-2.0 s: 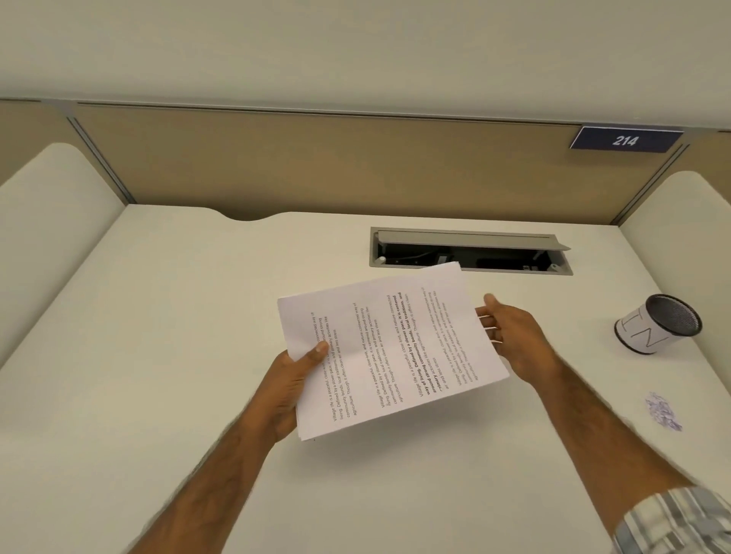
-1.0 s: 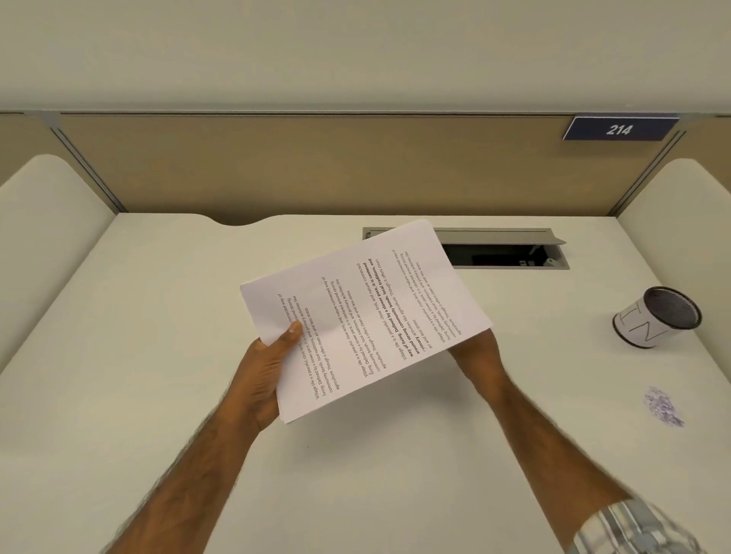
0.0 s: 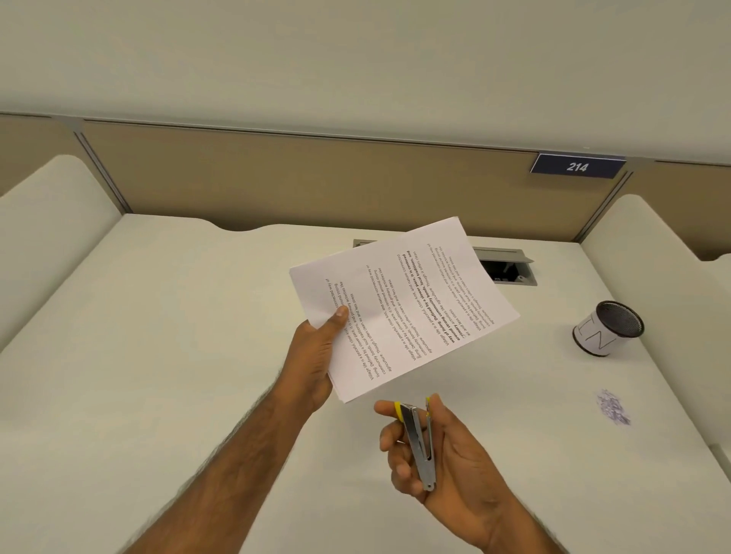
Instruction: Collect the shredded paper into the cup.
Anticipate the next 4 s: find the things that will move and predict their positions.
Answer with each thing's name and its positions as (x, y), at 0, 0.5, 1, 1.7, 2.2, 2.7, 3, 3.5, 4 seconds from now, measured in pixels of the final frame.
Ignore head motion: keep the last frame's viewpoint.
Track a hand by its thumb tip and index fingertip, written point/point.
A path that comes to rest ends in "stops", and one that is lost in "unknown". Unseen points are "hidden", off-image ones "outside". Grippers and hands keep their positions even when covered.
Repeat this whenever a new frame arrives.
stack of printed paper sheets: (401, 306) (397, 306) (395, 306) (397, 309) (402, 314) (406, 314) (404, 315) (366, 303) (293, 299)
grey and yellow stapler: (419, 443) (382, 458) (363, 455) (349, 449) (344, 447) (339, 442) (334, 439) (247, 442) (393, 324)
left hand: (347, 312)/(348, 300) (342, 312)/(344, 301) (341, 311)/(341, 300) (341, 313)/(344, 304) (345, 316)/(346, 308) (347, 319)/(350, 309) (346, 321)/(350, 312) (306, 311)/(311, 299) (242, 306)/(252, 295)
right hand: (424, 397)/(373, 413) (360, 457)/(368, 434) (389, 398)/(355, 417) (373, 397)/(352, 409) (355, 398)/(344, 405) (348, 401)/(345, 396) (346, 399)/(348, 387) (313, 422)/(313, 418) (404, 346)/(413, 335)

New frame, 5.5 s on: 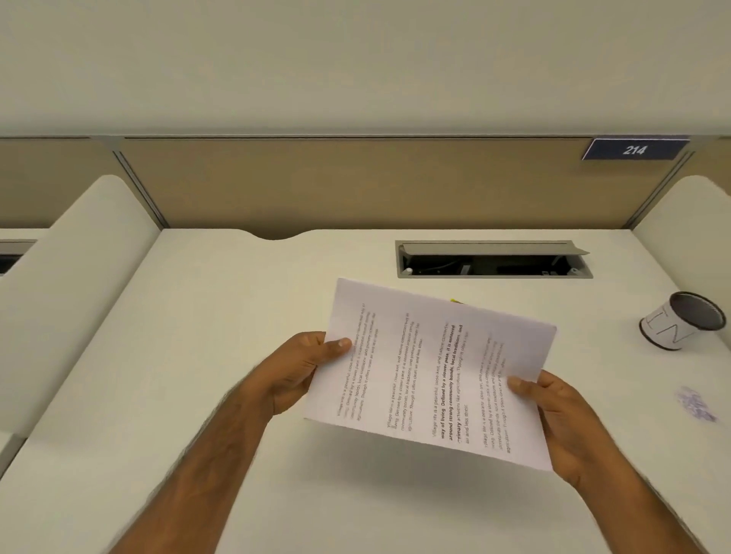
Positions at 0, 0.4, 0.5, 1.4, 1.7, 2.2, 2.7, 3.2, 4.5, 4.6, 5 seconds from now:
stack of printed paper sheets: (432, 371) (451, 413) (452, 416) (529, 393) (532, 386) (522, 385) (517, 376) (522, 383) (530, 366) (532, 369) (485, 302)
left hand: (346, 342)/(355, 344) (349, 348)/(358, 343) (351, 343)/(361, 338) (412, 329)/(415, 328) (419, 319)/(421, 330) (442, 303)/(448, 311) (496, 279)/(502, 306) (451, 324)/(454, 318) (477, 337)/(480, 323) (481, 334)/(484, 323) (461, 304)/(469, 294)
right hand: (509, 390)/(499, 374) (512, 475)/(509, 445) (506, 487)/(505, 453) (566, 462)/(582, 437) (568, 458)/(584, 433) (586, 425)/(602, 411) (529, 371)/(526, 380) (593, 347)/(575, 332) (621, 273)/(614, 274) (625, 270)/(624, 264) (495, 420)/(522, 358)

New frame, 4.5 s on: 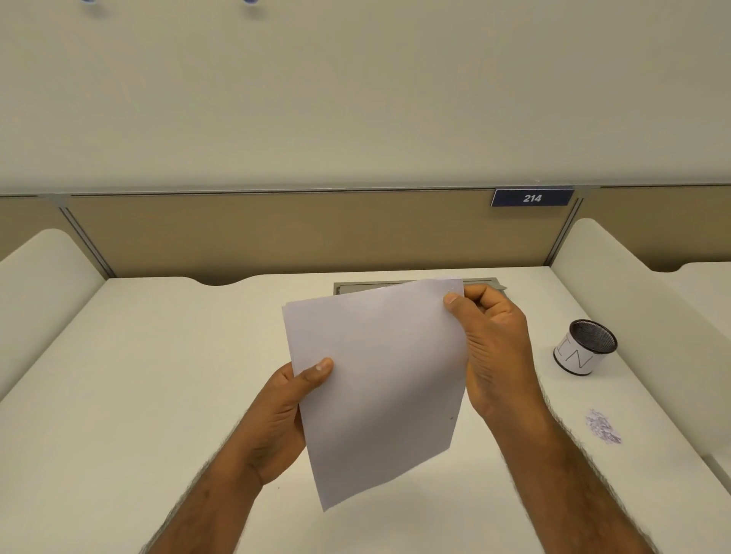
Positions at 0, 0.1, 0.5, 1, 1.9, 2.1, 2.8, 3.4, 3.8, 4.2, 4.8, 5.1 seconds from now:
stack of printed paper sheets: (379, 383) (381, 386) (342, 327) (371, 370) (276, 375) (264, 352) (284, 334) (285, 335) (280, 331) stops
left hand: (330, 358)/(345, 347) (333, 355)/(348, 347) (317, 330)/(326, 321) (279, 346)/(292, 319) (213, 369)/(230, 370) (217, 353)/(225, 350) (243, 341)/(244, 341) (230, 342)/(228, 338) (233, 389)/(219, 363) (259, 441)/(251, 400) (451, 424)/(431, 375) (548, 422)/(517, 373)
right hand: (448, 297)/(443, 298) (451, 294)/(451, 289) (345, 435)/(370, 375) (429, 368)/(415, 358) (316, 393)/(310, 394) (298, 365)/(293, 369) (307, 338)/(303, 340) (312, 335)/(314, 345) (303, 384)/(337, 366) (326, 434)/(373, 412) (492, 432)/(529, 400) (584, 431)/(606, 401)

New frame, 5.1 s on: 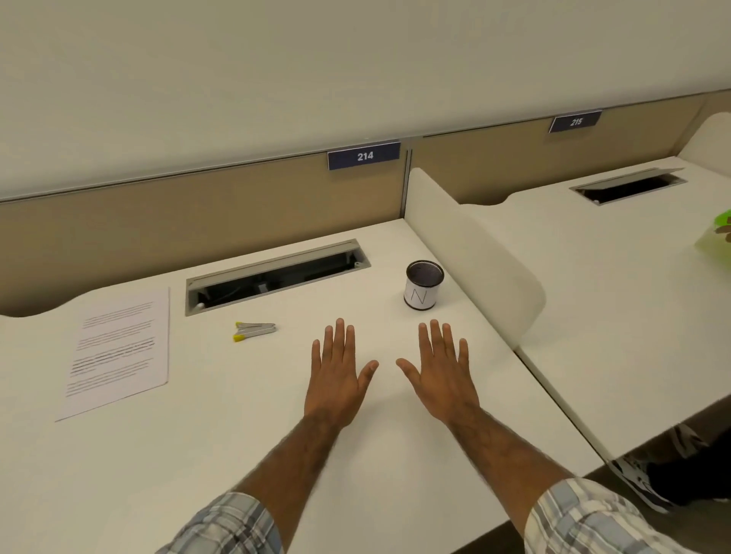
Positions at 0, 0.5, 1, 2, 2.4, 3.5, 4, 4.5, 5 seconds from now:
shredded paper bits: (441, 348) (441, 348) (441, 348) (434, 342) (434, 348) (434, 257) (430, 262) (428, 260) (439, 323)
left hand: (377, 361)/(352, 324) (416, 349)/(393, 319) stops
right hand: (406, 360)/(429, 328) (448, 358)/(464, 330) (442, 364)/(464, 343) (441, 350)/(433, 345) (442, 347)/(436, 348) (436, 262)/(435, 264) (438, 262)/(429, 265) stops

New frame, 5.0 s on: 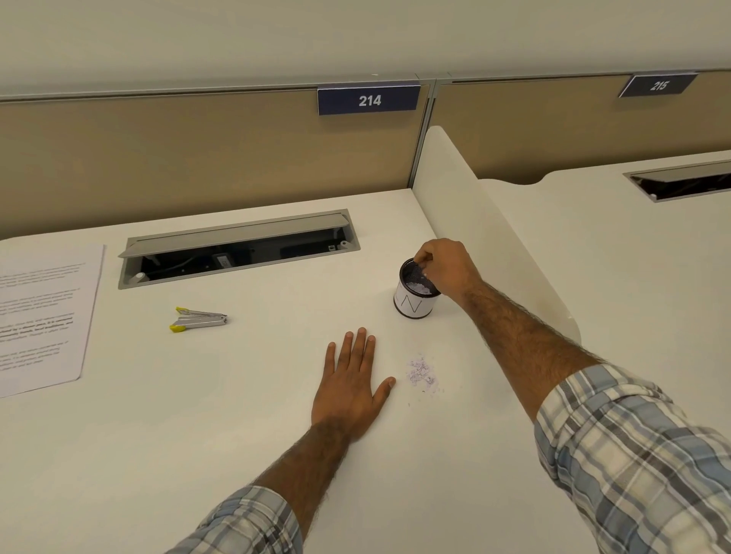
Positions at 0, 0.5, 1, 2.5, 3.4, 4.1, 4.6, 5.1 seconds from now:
shredded paper bits: (423, 374) (423, 374) (423, 374) (423, 374) (423, 374) (413, 363) (415, 360) (423, 330)
right hand: (440, 268)/(421, 264) (438, 271)/(421, 263) (432, 263)/(420, 256) (438, 428)/(483, 407) (417, 360)/(439, 330) (423, 359)/(408, 346) (420, 374)/(403, 359) (419, 370)/(412, 369)

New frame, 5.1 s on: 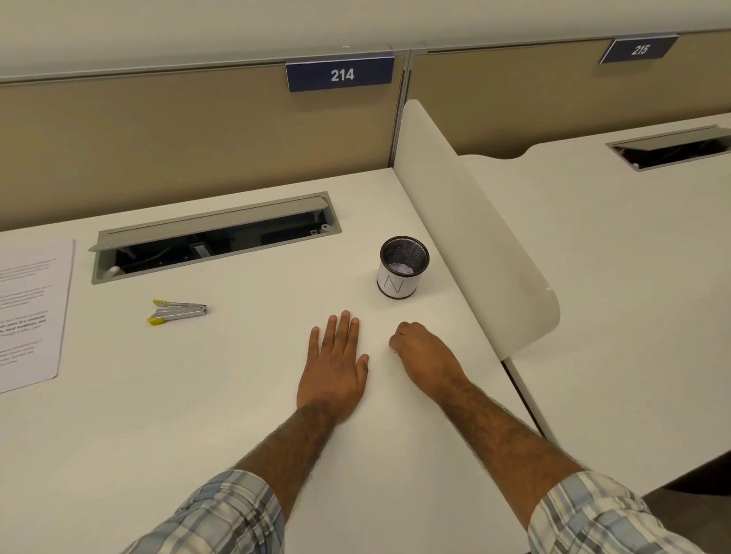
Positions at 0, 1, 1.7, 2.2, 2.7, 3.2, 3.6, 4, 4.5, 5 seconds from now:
shredded paper bits: (403, 310) (417, 245) (407, 247) (398, 346) stops
right hand: (403, 349)/(397, 349) (415, 240)/(415, 237) (423, 244)/(407, 243) (420, 243)/(404, 245) (418, 244)/(406, 241) (399, 325)/(401, 310) (381, 414)/(383, 368) (375, 378)/(388, 339) (384, 361)/(409, 325) (382, 369)/(413, 333)

